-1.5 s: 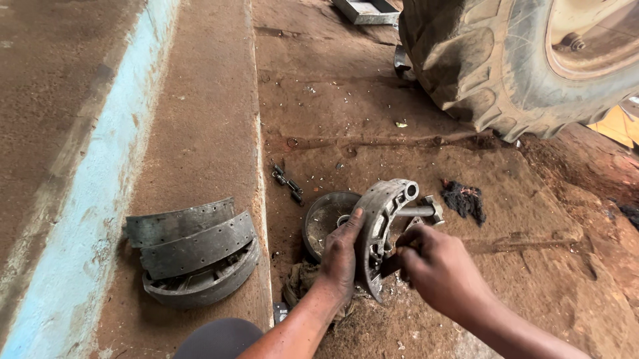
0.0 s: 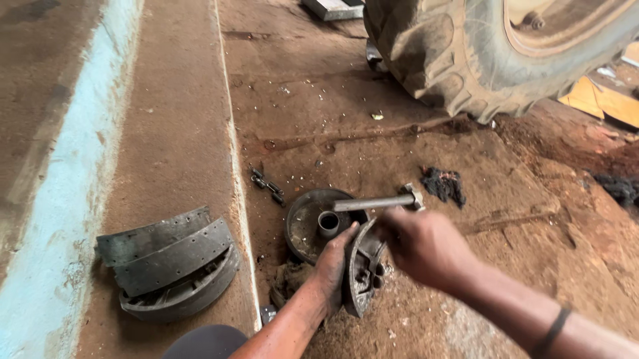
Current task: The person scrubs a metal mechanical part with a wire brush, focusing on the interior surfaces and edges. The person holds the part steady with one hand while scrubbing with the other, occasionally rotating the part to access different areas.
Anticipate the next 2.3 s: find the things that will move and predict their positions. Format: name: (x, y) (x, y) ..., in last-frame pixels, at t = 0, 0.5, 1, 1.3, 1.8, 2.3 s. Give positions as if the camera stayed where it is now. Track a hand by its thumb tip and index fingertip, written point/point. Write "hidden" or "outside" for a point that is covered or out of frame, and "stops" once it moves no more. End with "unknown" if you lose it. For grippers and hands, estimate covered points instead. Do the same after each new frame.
small dark wire brush: (383, 232) (376, 239) (382, 235) (372, 232) (396, 212) (396, 211)
left hand: (354, 221)/(376, 244) (348, 218)/(371, 239) (350, 217)/(372, 234) (344, 219)/(371, 226) (349, 214)/(377, 232) (350, 217)/(376, 235)
right hand: (386, 225)/(379, 230) (385, 235)/(384, 236) (385, 230)/(392, 232) (386, 221)/(382, 219) (413, 201)/(410, 198) (407, 203)/(409, 203)

